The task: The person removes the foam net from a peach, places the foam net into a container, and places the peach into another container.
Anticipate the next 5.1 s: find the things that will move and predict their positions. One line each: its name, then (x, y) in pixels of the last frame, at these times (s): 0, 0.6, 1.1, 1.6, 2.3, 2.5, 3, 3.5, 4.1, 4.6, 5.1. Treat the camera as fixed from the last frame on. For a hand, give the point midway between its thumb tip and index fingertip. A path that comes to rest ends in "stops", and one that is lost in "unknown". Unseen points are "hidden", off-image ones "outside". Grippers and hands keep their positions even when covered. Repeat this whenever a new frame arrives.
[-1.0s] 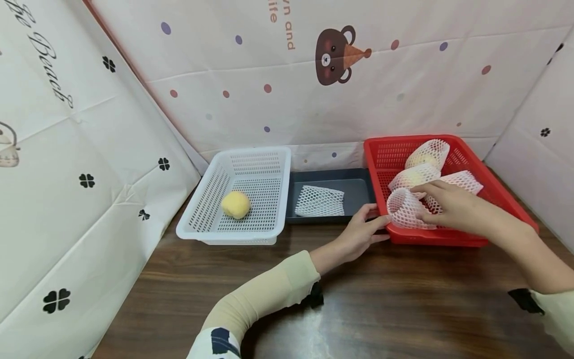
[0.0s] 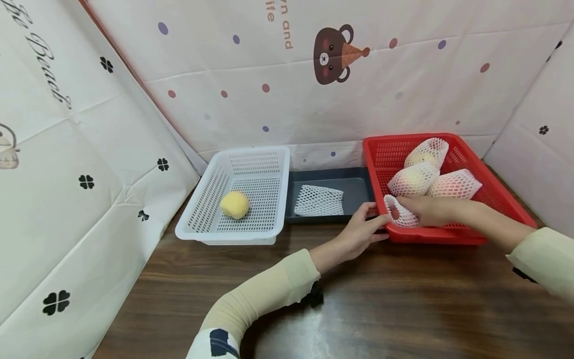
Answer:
pale yellow peach with pink blush: (406, 213) (412, 214) (411, 214) (411, 214) (419, 201) (421, 198) (416, 195) (409, 195) (388, 196) (360, 207) (343, 218)
white foam net: (401, 212) (407, 213) (407, 213) (408, 214) (418, 203) (419, 200) (414, 198) (407, 198) (386, 199) (358, 211) (342, 221)
left hand: (392, 211) (392, 211) (392, 211) (391, 210) (392, 210) (392, 210) (392, 210) (370, 203) (340, 205) (321, 207) (318, 219)
right hand: (403, 216) (416, 214) unknown

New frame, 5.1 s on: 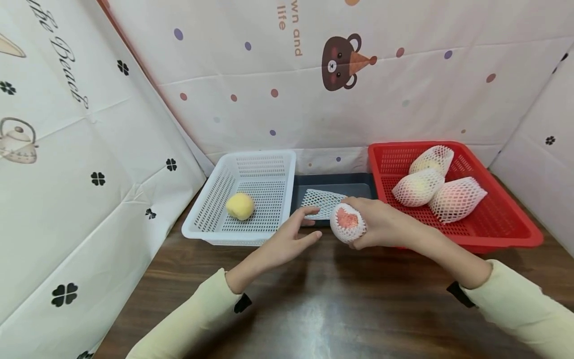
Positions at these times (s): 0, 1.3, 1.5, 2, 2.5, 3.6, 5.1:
pale yellow peach with pink blush: (348, 221) (337, 249) (338, 249) (334, 256) (333, 262) stops
white foam net: (347, 224) (336, 249) (337, 250) (332, 258) (331, 265) stops
left hand: (324, 222) (321, 236) (320, 236) (317, 236) (316, 238) (316, 241) (315, 243)
right hand: (348, 228) (340, 250) (339, 251) (340, 255) (342, 258) (360, 262) (341, 256)

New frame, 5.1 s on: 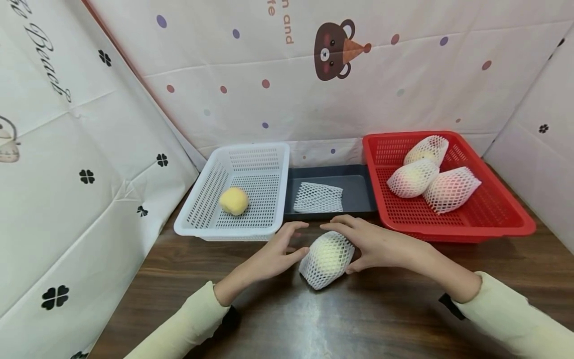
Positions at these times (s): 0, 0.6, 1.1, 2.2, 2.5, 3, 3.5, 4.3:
pale yellow peach with pink blush: (328, 257) (326, 260) (326, 261) (334, 236) (338, 227) (344, 217) (340, 219) (334, 223)
white foam net: (326, 260) (323, 264) (323, 265) (329, 239) (332, 230) (338, 219) (335, 220) (327, 225)
left hand: (310, 238) (310, 237) (310, 238) (307, 234) (308, 235) (308, 235) (310, 233) (324, 236)
right hand: (336, 251) (328, 259) (326, 261) (335, 238) (339, 230) (344, 219) (341, 221) (333, 225)

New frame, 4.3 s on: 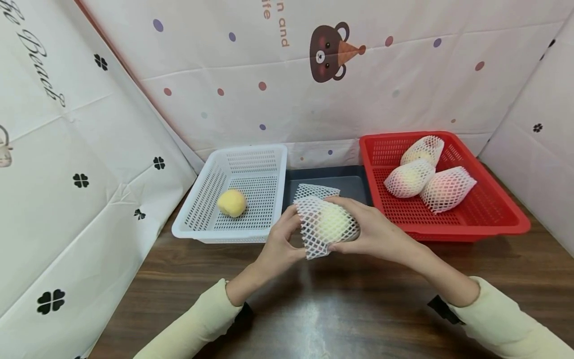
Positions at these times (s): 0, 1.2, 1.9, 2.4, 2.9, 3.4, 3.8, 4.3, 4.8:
pale yellow peach with pink blush: (331, 223) (312, 227) (287, 220) (269, 214) (261, 212) (257, 209) (252, 206) (251, 200) (249, 192)
white foam net: (324, 225) (315, 226) (330, 214) (335, 207) (337, 201) (336, 188) (331, 185) (329, 177) (320, 180)
left hand: (321, 236) (306, 235) (289, 227) (271, 220) (264, 218) (262, 213) (256, 210) (254, 204) (252, 196)
right hand: (329, 225) (333, 223) (352, 210) (354, 204) (356, 199) (350, 190) (342, 188) (337, 180) (327, 180)

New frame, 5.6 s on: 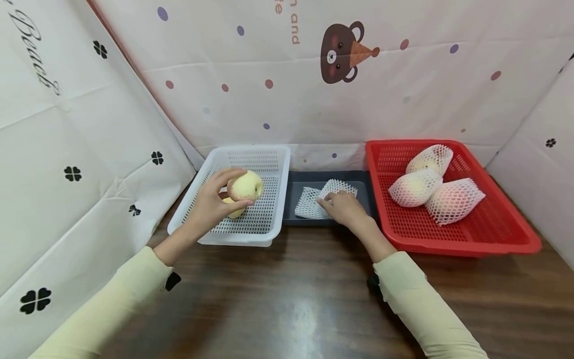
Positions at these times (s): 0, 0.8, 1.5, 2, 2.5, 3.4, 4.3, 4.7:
pale yellow peach with pink blush: (247, 186) (248, 181) (250, 181) (258, 185) (261, 198) (262, 208) (255, 210) (255, 210)
left hand: (249, 188) (253, 182) (255, 181) (263, 186) (267, 200) (268, 209) (296, 225) (322, 232)
right hand: (324, 201) (329, 203) (328, 208) (329, 222) (331, 230) (335, 238) (376, 215) (395, 203)

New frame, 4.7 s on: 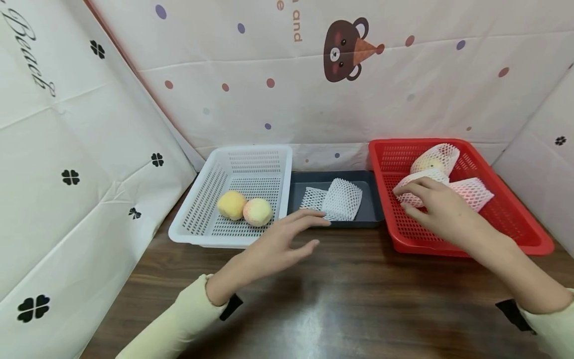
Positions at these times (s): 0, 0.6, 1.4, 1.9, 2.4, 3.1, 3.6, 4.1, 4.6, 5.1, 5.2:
peach wrapped in white foam net: (420, 183) (420, 183) (414, 189) (408, 192) (407, 196) (408, 194) (421, 187) (422, 178) (414, 194) (397, 206) (391, 209)
left hand: (328, 235) (383, 226) (399, 214) (398, 214) (399, 215) (398, 215) (399, 215) (397, 213) (385, 213) (344, 216) (338, 219)
right hand: (402, 204) (427, 182) (417, 192) (403, 199) (402, 204) (401, 198) (417, 191) (417, 180) (412, 197) (393, 206) (388, 208)

